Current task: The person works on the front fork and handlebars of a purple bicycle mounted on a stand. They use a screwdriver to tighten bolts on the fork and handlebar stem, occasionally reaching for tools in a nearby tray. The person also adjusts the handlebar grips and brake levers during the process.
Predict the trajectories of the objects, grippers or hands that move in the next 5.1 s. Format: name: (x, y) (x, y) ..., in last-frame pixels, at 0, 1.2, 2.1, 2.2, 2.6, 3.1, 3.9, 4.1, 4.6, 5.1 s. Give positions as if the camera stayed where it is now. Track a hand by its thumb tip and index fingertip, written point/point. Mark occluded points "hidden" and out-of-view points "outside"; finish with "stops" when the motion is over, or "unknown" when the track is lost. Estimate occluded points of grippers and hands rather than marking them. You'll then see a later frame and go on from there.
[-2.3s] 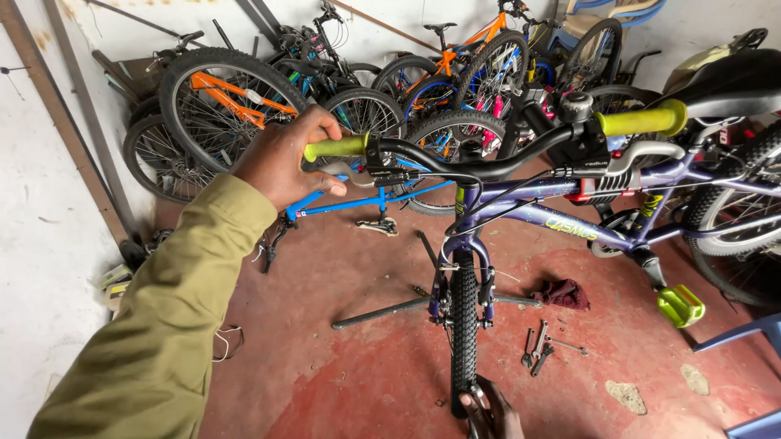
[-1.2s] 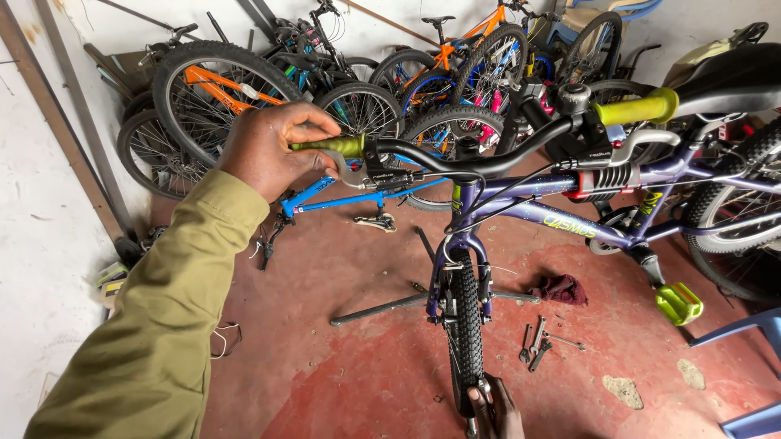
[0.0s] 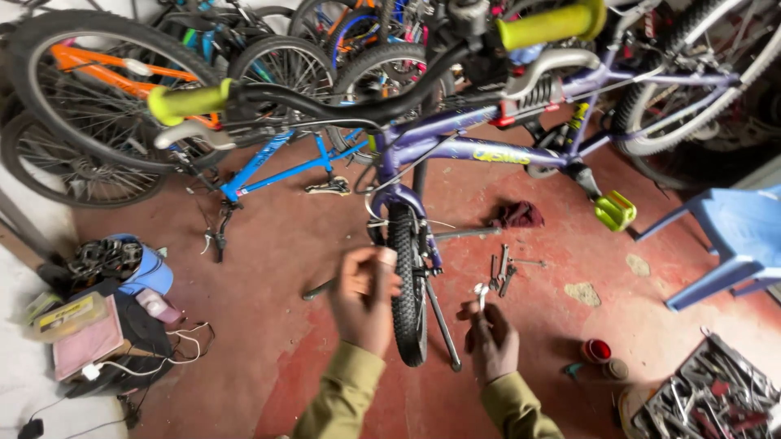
silver combination wrench: (482, 307) (660, 390) (592, 420) (591, 417) (589, 360) (650, 327) (506, 317) (459, 321) (309, 276) (345, 252)
teal T-handle hex key: (574, 370) (574, 370) (569, 374) (574, 378) (588, 349) (642, 304) (513, 258) (466, 249) (470, 232) (463, 222)
left hand: (386, 256)/(383, 256) (639, 371)/(643, 371) (563, 364)/(560, 373) (566, 365)/(571, 375) (589, 352)/(589, 351) (667, 318)/(655, 307) (507, 272)/(523, 260) (450, 268)/(464, 275) (311, 257)/(329, 273) (379, 249)/(362, 241)
right hand: (475, 304)/(463, 309) (672, 384)/(658, 375) (575, 395)/(577, 389) (573, 390)/(578, 392) (585, 363)/(590, 371) (633, 324)/(645, 323) (497, 275)/(496, 271) (457, 261)/(452, 257) (463, 236)/(458, 246) (451, 222)/(455, 232)

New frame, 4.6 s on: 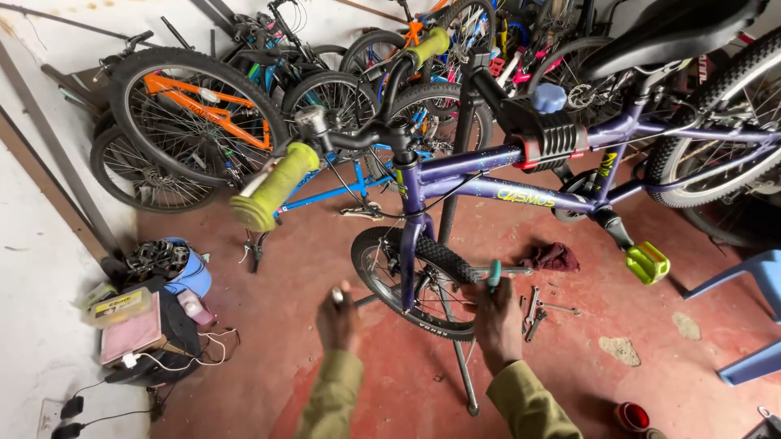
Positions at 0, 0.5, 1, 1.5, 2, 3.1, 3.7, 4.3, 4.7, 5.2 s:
silver combination wrench: (338, 300) (373, 281) (384, 272) (389, 316) stops
teal T-handle hex key: (493, 274) (486, 264) (518, 301) (507, 349) (516, 347) (504, 356) (491, 345) (484, 352) (483, 360) (509, 354)
left hand: (342, 282)/(356, 298) (404, 283)/(390, 273) (420, 273)/(396, 261) (459, 251)/(404, 251) stops
right hand: (484, 278)/(479, 287) (474, 265)/(478, 273) (503, 306)/(511, 320) (483, 340)/(496, 355) (487, 336)/(500, 347) (491, 315)/(479, 300) (475, 351)/(478, 299) (471, 351)/(474, 313) (455, 363)/(516, 311) (482, 346)/(489, 322)

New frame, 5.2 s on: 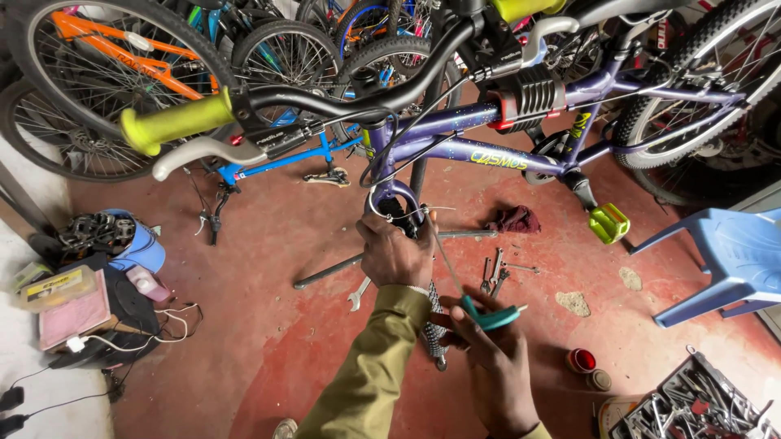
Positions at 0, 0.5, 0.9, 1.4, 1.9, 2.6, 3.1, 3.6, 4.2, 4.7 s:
teal T-handle hex key: (483, 317) (456, 326) (441, 313) (465, 316) (458, 310) (450, 243) (449, 222) (488, 241) (451, 319) (439, 314)
right hand: (457, 311)/(463, 287) (441, 316)/(434, 301) (458, 310)/(422, 290) (445, 310)/(456, 286) (442, 316)/(437, 285) (445, 201)/(438, 208) (445, 198)/(442, 210) (471, 222)/(483, 223) (443, 312)/(440, 289) (436, 313)/(435, 287)

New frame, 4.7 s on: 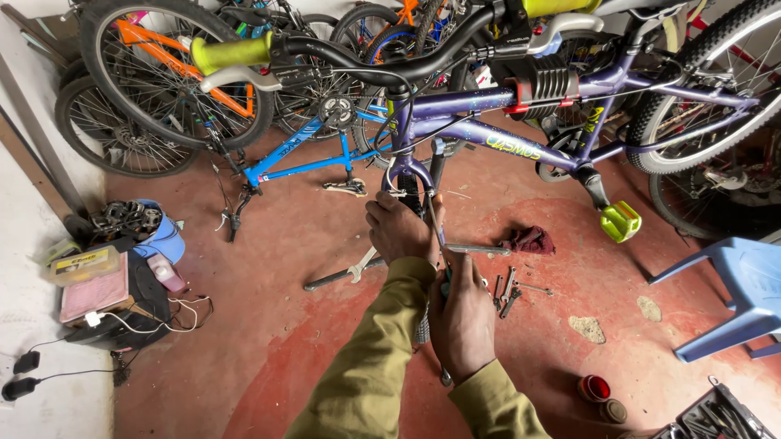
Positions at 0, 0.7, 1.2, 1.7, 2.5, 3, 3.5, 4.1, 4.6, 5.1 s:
silver combination wrench: (365, 260) (365, 261) (365, 262) (365, 261) (365, 261) (367, 262) (368, 263) (368, 261) (373, 273) (376, 275)
teal T-handle hex key: (447, 280) (451, 281) (450, 269) (440, 290) (417, 290) (461, 284) (437, 290) (448, 296) (439, 283) (430, 293)
right hand: (444, 279)/(444, 255) (448, 273)/(449, 255) (443, 244)/(447, 240) (450, 260)/(447, 284) (408, 299)/(422, 274) (456, 298)/(462, 281) (451, 301)/(457, 295) (455, 289)/(472, 275) (456, 290)/(427, 288) (413, 309)/(428, 270)

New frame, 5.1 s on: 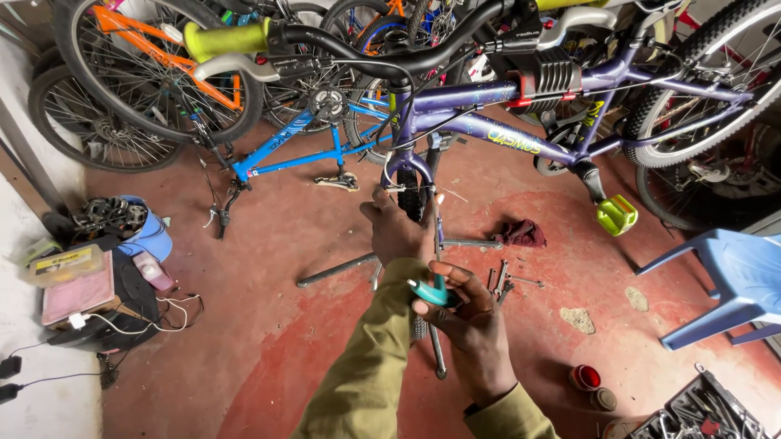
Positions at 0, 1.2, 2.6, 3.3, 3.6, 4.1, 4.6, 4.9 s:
silver combination wrench: (376, 273) hidden (412, 272) hidden hidden hidden (84, 127) hidden
teal T-handle hex key: (434, 291) (436, 294) (483, 312) (496, 247) (495, 243) (493, 260) (486, 265) (483, 297)
left hand: (439, 196)/(378, 185) (425, 202)/(382, 193) (410, 238)/(411, 232) (279, 107)/(253, 127) (293, 82)/(261, 77) (310, 107)/(265, 68) (274, 91)/(237, 80) (274, 107)/(242, 80)
right hand: (417, 308)/(432, 267) (446, 293)/(446, 281) (470, 297)/(462, 286) (458, 267)/(474, 266) (459, 269)/(476, 269) (458, 278)/(478, 280) (451, 284)/(472, 285) (449, 305)/(470, 311)

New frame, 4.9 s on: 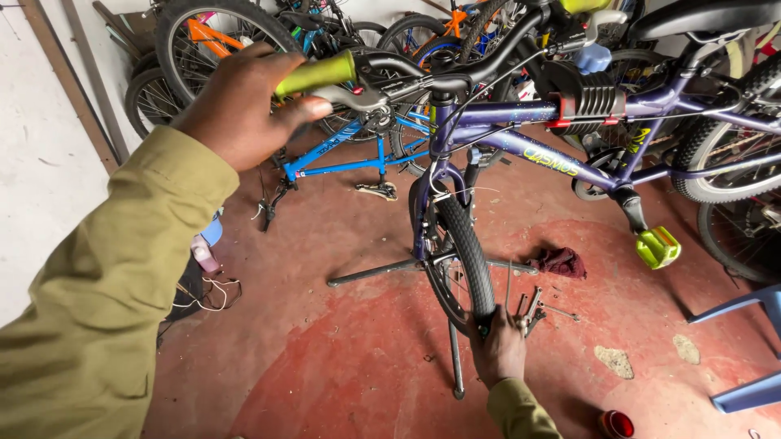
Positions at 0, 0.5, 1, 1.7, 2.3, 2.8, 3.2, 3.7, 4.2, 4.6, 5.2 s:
silver combination wrench: hidden hidden hidden (556, 391) outside outside outside outside outside hidden hidden
teal T-handle hex key: (503, 311) (475, 343) (462, 352) (606, 406) outside outside outside outside outside hidden hidden
left hand: (326, 106)/(302, 82) (311, 92)/(301, 54) (302, 85)/(297, 46) (625, 324)/(608, 321) outside outside outside outside outside outside outside
right hand: (468, 315)/(489, 324) (458, 330)/(476, 338) (446, 342)/(460, 335) (575, 404)/(588, 381) outside outside outside outside outside outside outside

